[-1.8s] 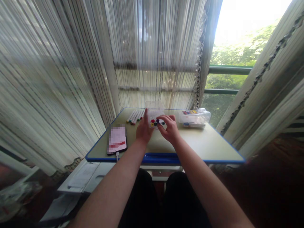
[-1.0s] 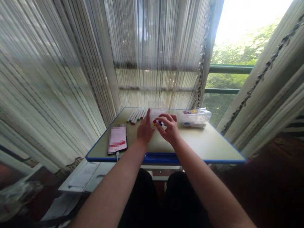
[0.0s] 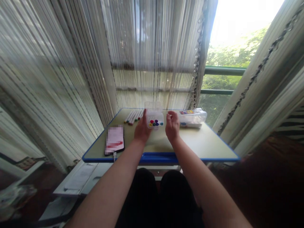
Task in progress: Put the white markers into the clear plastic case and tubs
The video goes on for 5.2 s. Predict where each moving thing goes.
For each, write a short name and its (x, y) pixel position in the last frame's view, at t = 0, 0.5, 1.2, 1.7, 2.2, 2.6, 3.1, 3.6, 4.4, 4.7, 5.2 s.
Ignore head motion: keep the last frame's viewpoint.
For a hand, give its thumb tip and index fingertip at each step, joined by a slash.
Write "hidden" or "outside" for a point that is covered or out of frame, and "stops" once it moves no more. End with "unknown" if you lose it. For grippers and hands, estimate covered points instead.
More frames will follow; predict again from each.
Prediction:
clear plastic marker case: (155, 118) (148, 116) (148, 116) (148, 116) (149, 117) (149, 116) (150, 117) stops
white marker with orange cap: hidden hidden hidden (162, 119) (162, 119) (162, 118) (176, 113) (165, 117) (158, 120) stops
white marker with purple cap: (156, 121) (149, 118) (149, 118) (150, 118) (150, 119) (150, 119) (152, 120) (149, 118) (153, 120) stops
left hand: (152, 124)/(144, 110) (149, 123)/(135, 109) (150, 123)/(135, 109) (149, 124)/(135, 109) (150, 124)/(137, 110) (151, 124)/(137, 110) (151, 123)/(138, 110) (150, 122)/(141, 110) stops
right hand: (169, 116)/(167, 114) (154, 128)/(152, 123) (154, 128)/(153, 122) (159, 128)/(155, 123) (160, 128)/(157, 127) (160, 125)/(157, 123) (186, 114)/(186, 112) (171, 116)/(171, 115) (157, 123)/(155, 119) stops

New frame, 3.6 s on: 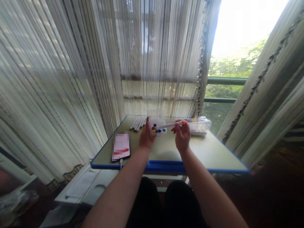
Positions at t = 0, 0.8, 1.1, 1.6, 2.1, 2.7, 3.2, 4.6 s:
white marker with orange cap: (171, 125) (164, 128) (164, 129) (163, 128) (163, 129) (165, 129) (164, 129) (159, 128)
white marker with purple cap: (155, 125) (159, 128) (158, 128) (159, 128) (159, 128) (161, 128) (160, 129) (155, 127)
right hand: (177, 124)/(177, 123) (163, 130)/(161, 126) (162, 130)/(163, 128) (164, 131)/(161, 129) (163, 130)/(161, 125) (162, 130)/(162, 129) (162, 131)/(161, 129) (160, 136)/(161, 128)

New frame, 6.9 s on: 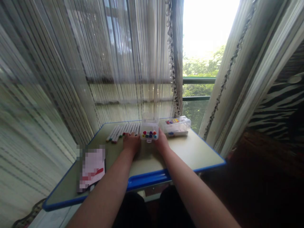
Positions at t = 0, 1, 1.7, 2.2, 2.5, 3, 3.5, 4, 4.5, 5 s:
white marker with green cap: (134, 129) (134, 125) (132, 135) (145, 134) (148, 134) (149, 134) stops
left hand: (138, 139)/(139, 138) (127, 128)/(127, 123) (125, 137)/(122, 131) (150, 137)/(145, 129) (150, 136)/(148, 132) (149, 135)/(152, 129) (151, 137)/(154, 130) (148, 136)/(152, 130) (147, 134)/(148, 132) (148, 134)/(148, 132)

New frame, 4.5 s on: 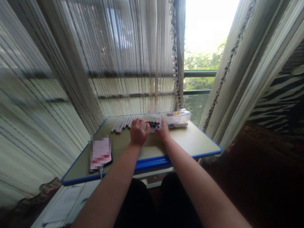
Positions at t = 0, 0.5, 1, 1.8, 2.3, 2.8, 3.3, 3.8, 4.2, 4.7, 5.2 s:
left hand: (148, 124)/(149, 123) (149, 124)/(149, 122) (149, 124)/(149, 122) (153, 126)/(154, 123) (154, 127)/(152, 126) (154, 128)/(153, 126) (154, 128)/(154, 127) (154, 128)/(153, 126) (156, 127)/(154, 126) (157, 129)/(155, 122) (154, 128)/(153, 120)

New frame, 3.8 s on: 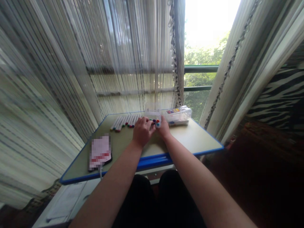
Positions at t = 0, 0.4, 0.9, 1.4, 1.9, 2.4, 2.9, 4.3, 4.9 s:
clear plastic marker case: (153, 118) (154, 118) (155, 118) (154, 118) (152, 119) (146, 121) (132, 116) stops
white marker with orange cap: (158, 120) (158, 119) (159, 121) (158, 121) (157, 119) (152, 123) (139, 115) (139, 117) (141, 118)
white marker with green cap: hidden hidden hidden hidden (150, 119) (145, 123) (133, 118) (133, 120) (135, 120)
white marker with dark cap: hidden hidden hidden hidden hidden hidden (149, 121) (150, 118) (149, 112)
white marker with purple cap: hidden hidden hidden hidden (154, 119) (148, 123) (136, 117) (136, 119) hidden
left hand: (154, 125)/(152, 124) (156, 125)/(153, 124) (157, 126)/(155, 120) (153, 125)/(152, 117) (150, 128)/(144, 113) (151, 127)/(145, 118) (138, 121)/(129, 114) (138, 122)/(130, 116) (137, 124)/(131, 117)
right hand: (154, 122)/(156, 117) (154, 122)/(156, 117) (154, 122)/(156, 117) (153, 123)/(156, 117) (153, 124)/(155, 117) (149, 126)/(150, 115) (147, 131)/(144, 125) (156, 111)/(154, 110) (163, 107)/(163, 106)

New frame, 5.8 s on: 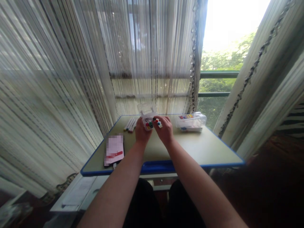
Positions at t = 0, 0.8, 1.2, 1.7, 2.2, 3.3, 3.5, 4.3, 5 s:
clear plastic marker case: (149, 120) (153, 121) (152, 121) (153, 121) (153, 120) (154, 121) (153, 120) (163, 119) (163, 119)
white marker with orange cap: (156, 122) hidden hidden hidden hidden (160, 122) (159, 122) (167, 120) (168, 121)
white marker with green cap: (151, 124) hidden hidden hidden hidden (154, 125) (152, 124) (161, 121) (161, 120)
white marker: hidden hidden hidden hidden hidden hidden hidden (148, 122) (147, 116)
white marker with purple cap: hidden hidden hidden hidden hidden (157, 123) (156, 122) (164, 120) (164, 120)
left hand: (151, 124)/(146, 119) (153, 125)/(151, 119) (152, 124)/(150, 118) (152, 124)/(149, 117) (153, 124)/(151, 121) (154, 126)/(151, 120) (153, 126)/(151, 120) (150, 131)/(147, 127) (146, 124)/(145, 123)
right hand: (154, 121)/(153, 119) (151, 124)/(151, 123) (152, 123)/(152, 124) (152, 123)/(153, 125) (155, 123)/(152, 122) (170, 121)/(166, 114) (161, 126)/(158, 116) (164, 123)/(164, 119) (164, 122)/(165, 119)

